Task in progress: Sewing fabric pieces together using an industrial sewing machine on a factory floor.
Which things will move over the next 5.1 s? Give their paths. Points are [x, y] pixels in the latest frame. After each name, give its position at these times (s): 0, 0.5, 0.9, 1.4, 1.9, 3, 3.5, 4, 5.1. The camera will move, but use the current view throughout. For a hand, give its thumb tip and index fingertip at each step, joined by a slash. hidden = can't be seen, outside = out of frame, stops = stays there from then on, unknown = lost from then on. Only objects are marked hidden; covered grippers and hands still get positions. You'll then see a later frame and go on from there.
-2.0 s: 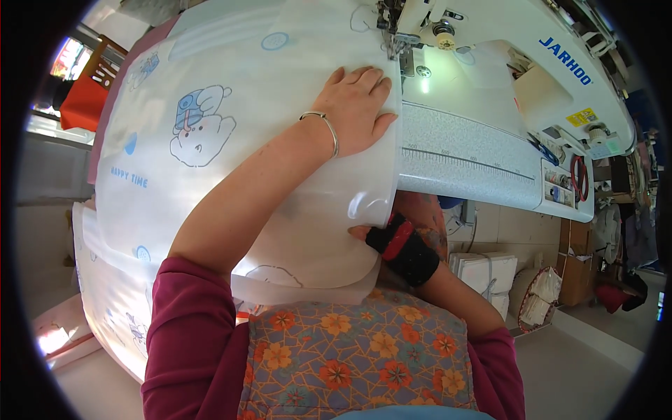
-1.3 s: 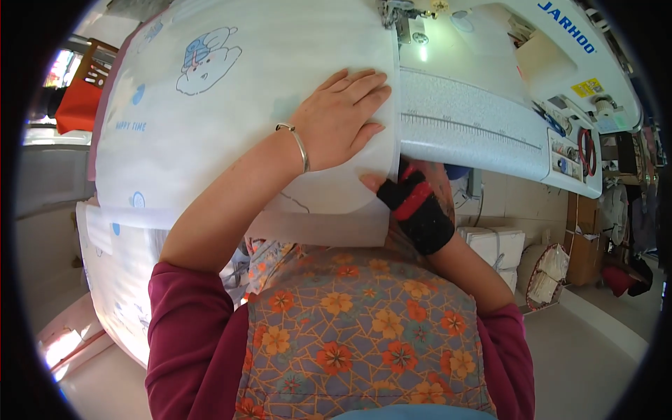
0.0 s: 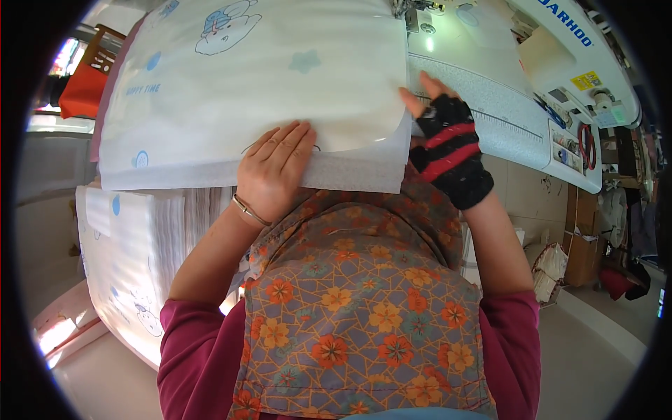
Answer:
white plastic sheet with puppy print: [257, 84] [265, 72] [265, 48] [263, 22] [248, 47] [262, 127] [275, 134] [280, 134] [261, 109]
left hand: [298, 152]/[309, 132] [191, 147]/[191, 121] [173, 121]/[189, 93] [187, 98]/[201, 76] [214, 147]/[220, 121] [336, 217]/[336, 202] [382, 52]/[390, 33] [389, 54]/[387, 29] [384, 80]/[380, 48]
right hand: [428, 125]/[407, 96] [403, 124]/[384, 108] [394, 110]/[381, 77] [379, 85]/[388, 41] [383, 78]/[388, 39] [354, 172]/[354, 155] [352, 195]/[356, 167] [372, 174]/[373, 157] [365, 195]/[363, 177]

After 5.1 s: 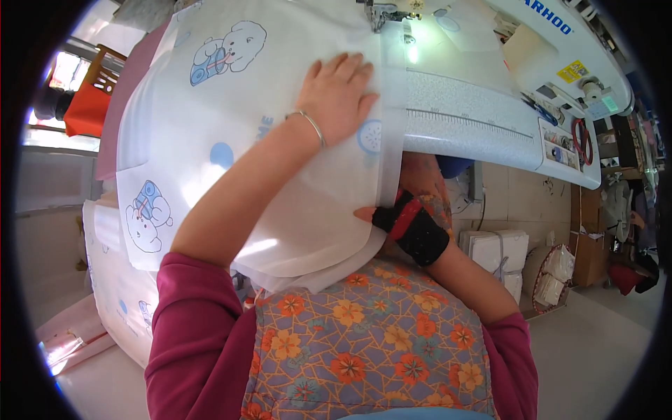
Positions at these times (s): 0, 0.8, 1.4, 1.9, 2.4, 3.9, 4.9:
white plastic sheet with puppy print: [252, 131] [256, 93] [258, 96] [265, 98] [259, 94] [251, 54] [243, 115]
left hand: [369, 95]/[364, 63] [379, 85]/[374, 54] [376, 108]/[377, 78] [325, 177]/[335, 141] [280, 176]/[292, 146] [193, 127]/[206, 105] [313, 226]/[330, 202]
right hand: [357, 211]/[355, 193] [366, 181]/[368, 149] [373, 170]/[373, 148] [383, 167]/[382, 142] [392, 136]/[372, 123] [367, 94]/[367, 54] [380, 79]/[380, 54]

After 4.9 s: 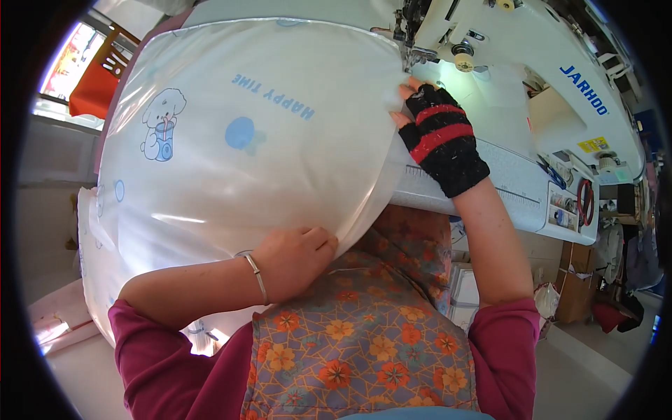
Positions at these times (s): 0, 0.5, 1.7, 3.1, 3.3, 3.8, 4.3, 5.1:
white plastic sheet with puppy print: [252, 142] [253, 164] [230, 137] [222, 121] [231, 114] [249, 117] [255, 130] [263, 80]
left hand: [314, 263]/[333, 242] [346, 260]/[356, 251] [374, 117]/[384, 94] [399, 138]/[399, 103] [393, 149]/[392, 114] [382, 168]/[388, 126] [347, 206]/[366, 184] [259, 151]/[278, 127]
right hand: [399, 118]/[402, 91] [352, 229]/[352, 214] [366, 221]/[366, 202] [384, 214]/[395, 183] [383, 214]/[392, 185] [381, 212]/[384, 197] [418, 200]/[418, 187] [389, 192]/[395, 160]

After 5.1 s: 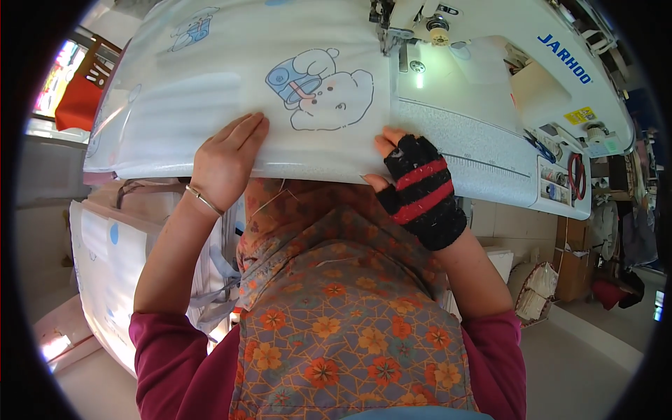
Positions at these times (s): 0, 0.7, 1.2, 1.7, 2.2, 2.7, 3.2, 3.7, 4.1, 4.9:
white plastic sheet with puppy print: [247, 73] [236, 33] [227, 42] [211, 97] [234, 155] [254, 175] [249, 175] [262, 149] [257, 146] [385, 188]
left hand: [245, 144]/[263, 120] [252, 74]/[273, 52] [258, 84]/[272, 60] [301, 172]/[293, 171] [368, 80]/[382, 60] [373, 84]/[378, 65] [362, 83]/[374, 71] [358, 64]/[373, 58] [358, 63]/[374, 57] [390, 121]/[387, 80]
right hand: [378, 177]/[382, 143] [372, 111]/[382, 73] [374, 108]/[385, 72] [323, 177]/[314, 178] [285, 209]/[283, 199] [347, 218]/[342, 197] [337, 214]/[336, 199] [343, 224]/[339, 204] [347, 220]/[341, 203] [507, 86]/[500, 65]

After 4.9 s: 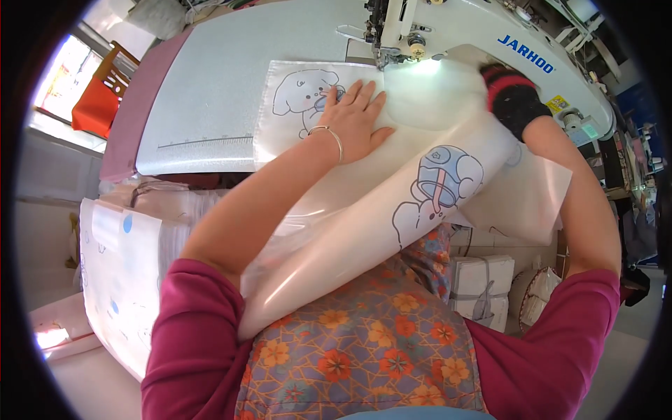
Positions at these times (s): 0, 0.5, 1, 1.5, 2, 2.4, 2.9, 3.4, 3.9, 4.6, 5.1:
white plastic sheet with puppy print: [383, 189] [373, 184] [344, 163] [337, 134] [325, 148] [325, 137] [303, 139] [318, 147] [308, 132] [310, 125] [304, 113]
left hand: [385, 128]/[381, 93] [375, 96]/[368, 72] [325, 135]/[322, 97] [256, 108]/[252, 76] [157, 168]/[161, 162] [178, 98]/[178, 104] [167, 155]/[167, 153] [331, 140]/[316, 102] [331, 105]/[318, 73] [393, 133]/[380, 94] [385, 116]/[375, 80]
right hand: [487, 90]/[479, 73] [406, 112]/[395, 105] [406, 102]/[388, 88] [410, 110]/[381, 90] [400, 111]/[382, 93] [391, 105]/[385, 95] [402, 99]/[383, 87] [405, 107]/[379, 93] [413, 108]/[388, 91] [455, 115]/[447, 97] [423, 138]/[405, 118]

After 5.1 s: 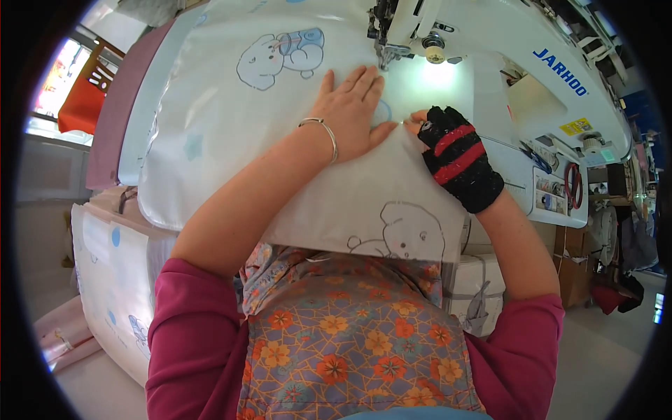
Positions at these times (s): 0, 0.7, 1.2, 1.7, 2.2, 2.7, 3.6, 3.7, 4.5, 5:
white plastic sheet with puppy print: [294, 115] [299, 75] [304, 81] [307, 78] [312, 58] [312, 44] [291, 47] [284, 58] [240, 95] [238, 101]
left hand: [387, 120]/[376, 77] [353, 132]/[369, 85] [374, 222]/[384, 166] [316, 201]/[338, 175] [278, 165]/[298, 141] [258, 81]/[279, 69] [274, 128]/[284, 110] [312, 165]/[315, 149] [354, 127]/[346, 85] [380, 162]/[380, 120]
right hand: [429, 147]/[409, 125] [413, 131]/[396, 106] [431, 104]/[413, 90] [424, 133]/[396, 111] [414, 139]/[393, 118] [380, 126]/[372, 96] [405, 94]/[408, 71] [406, 93]/[408, 72] [396, 159]/[373, 144] [401, 109]/[386, 94]

